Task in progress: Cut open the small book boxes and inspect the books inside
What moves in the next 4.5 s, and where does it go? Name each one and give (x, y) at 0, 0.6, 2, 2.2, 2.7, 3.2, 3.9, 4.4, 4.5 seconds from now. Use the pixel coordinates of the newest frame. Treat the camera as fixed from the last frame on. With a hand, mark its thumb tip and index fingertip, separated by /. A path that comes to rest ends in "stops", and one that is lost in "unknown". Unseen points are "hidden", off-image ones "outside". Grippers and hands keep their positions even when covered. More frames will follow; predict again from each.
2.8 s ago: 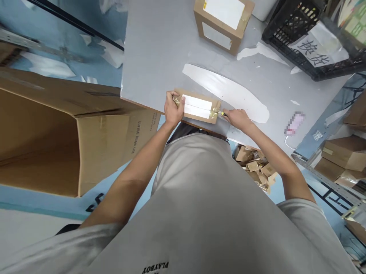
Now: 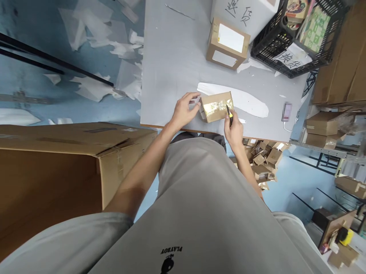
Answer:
small taped cardboard box: (217, 107) (218, 107) (217, 107) (217, 107) (217, 113) stops
yellow and black utility knife: (230, 114) (210, 116) (208, 119) (224, 115) (236, 121) (235, 120) (238, 123) (234, 122) (233, 121)
left hand: (200, 106)/(202, 95) (208, 103)/(205, 99) (202, 103)/(202, 100) (202, 102)/(202, 100) (201, 115)/(205, 99) (199, 115)/(207, 99) (226, 127)/(234, 118) (223, 126)/(232, 118) (224, 125)/(232, 117)
right hand: (227, 116)/(227, 109) (211, 120)/(210, 114) (211, 125)/(206, 126) (221, 117)/(221, 117) (231, 116)/(232, 121) (230, 119)/(231, 123) (236, 122)/(234, 121) (233, 122)/(231, 120) (233, 121)/(232, 119)

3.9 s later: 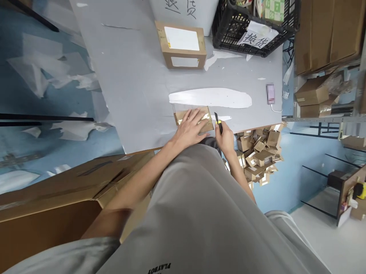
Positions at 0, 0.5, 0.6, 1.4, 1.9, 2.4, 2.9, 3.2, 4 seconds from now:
small taped cardboard box: (193, 120) (193, 119) (193, 120) (194, 120) (182, 126) (185, 122) (207, 113) stops
yellow and black utility knife: (219, 124) (215, 125) (214, 124) (219, 125) (217, 123) (211, 116) (234, 109) (219, 110) (204, 116)
left hand: (208, 133)/(213, 121) (205, 132)/(212, 121) (206, 131)/(212, 120) (207, 132)/(210, 121) (186, 137)/(180, 119) (174, 132)/(171, 122) (194, 118)/(185, 110) (196, 120)/(189, 111) (197, 120)/(192, 110)
right hand: (216, 124)/(215, 123) (213, 125)/(212, 122) (213, 125)/(213, 122) (217, 128)/(217, 129) (210, 118)/(213, 122) (200, 113)/(206, 115) (228, 107)/(228, 110) (218, 111)/(216, 110) (199, 117)/(200, 114)

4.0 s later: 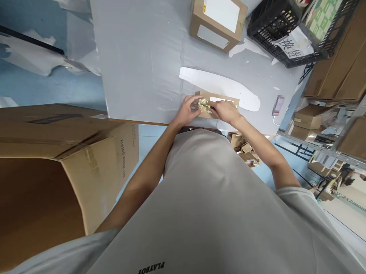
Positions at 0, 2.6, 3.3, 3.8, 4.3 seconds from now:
small taped cardboard box: (216, 106) (208, 106) (196, 102) (184, 104) (195, 106)
yellow and black utility knife: (213, 110) (239, 105) (224, 109) (214, 112) (220, 110)
left hand: (204, 110)/(202, 98) (199, 104)/(189, 94) (185, 100)/(175, 87) (160, 93)/(159, 82) (179, 100)/(177, 93)
right hand: (209, 109)/(209, 106) (236, 108)/(237, 110) (216, 105)/(213, 105) (202, 106)/(204, 108) (209, 103)/(213, 109)

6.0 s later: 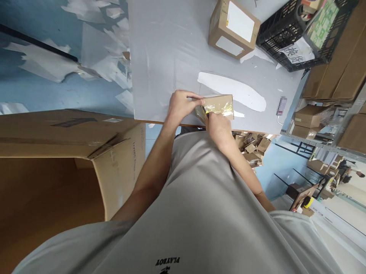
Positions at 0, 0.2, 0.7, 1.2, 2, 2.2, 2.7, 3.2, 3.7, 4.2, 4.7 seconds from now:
yellow and black utility knife: (207, 114) (207, 112) (208, 123) (204, 126) (237, 114) (238, 115) (238, 112) (235, 112) (235, 114) (236, 114) (238, 124)
left hand: (206, 102)/(204, 99) (204, 103)/(204, 100) (203, 101)/(203, 99) (203, 99)/(202, 98) (207, 96)/(206, 94) (216, 100)/(216, 94) (234, 113)/(233, 109) (231, 117)/(234, 109) (228, 118)/(234, 110) (229, 121)/(234, 113) (227, 122)/(232, 115)
right hand: (209, 117)/(208, 120) (209, 117)/(207, 120) (211, 124)/(208, 127) (203, 129)/(205, 131) (234, 115)/(232, 119) (234, 115)/(232, 118) (236, 113)/(232, 112) (235, 113)/(233, 114) (236, 113)/(235, 114) (236, 117)/(234, 119) (238, 126)/(236, 127)

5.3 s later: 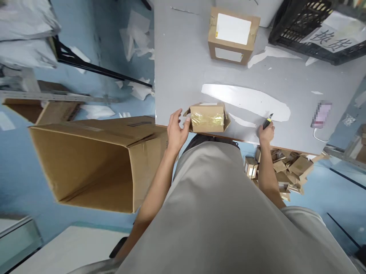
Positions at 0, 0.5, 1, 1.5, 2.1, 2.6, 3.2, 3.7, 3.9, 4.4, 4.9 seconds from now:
small taped cardboard box: (207, 118) (219, 113) (244, 114) (239, 121) (233, 123) (231, 120) (233, 120) (231, 120) (231, 121) (230, 118) (231, 118)
yellow and black utility knife: (267, 123) (275, 130) stops
left hand: (189, 118)/(183, 108) (201, 113)/(200, 108) (233, 118)/(228, 108) (217, 126)/(221, 121) (207, 131)/(213, 132) (209, 137)/(215, 134) (221, 124)/(221, 122) (205, 120)/(204, 115) (219, 120)/(220, 112) (230, 122)/(234, 117) unknown
right hand: (263, 127)/(271, 122) (232, 119)/(233, 111) (260, 115)/(256, 115) (255, 120)/(251, 118) (249, 110)/(246, 107) (247, 101)/(246, 101) (243, 119)/(240, 116) (240, 129)/(242, 122) (240, 130)/(241, 122) (239, 130)/(239, 124) (239, 130)/(239, 127)

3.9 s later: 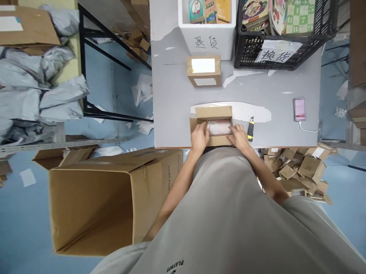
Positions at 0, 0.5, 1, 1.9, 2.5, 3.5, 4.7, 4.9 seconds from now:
white foam wrapping sheet: (219, 128) (224, 128) (221, 128) (217, 127) (215, 128) (227, 123) (242, 106) (242, 106)
left hand: (206, 129)/(206, 123) (219, 131)/(222, 126) unknown
right hand: (227, 135)/(227, 128) (227, 136)/(226, 130) (227, 136)/(227, 133) (219, 133)/(220, 126) (223, 130)/(222, 125) (223, 118)/(222, 112) (229, 130)/(226, 128) (230, 130)/(226, 128)

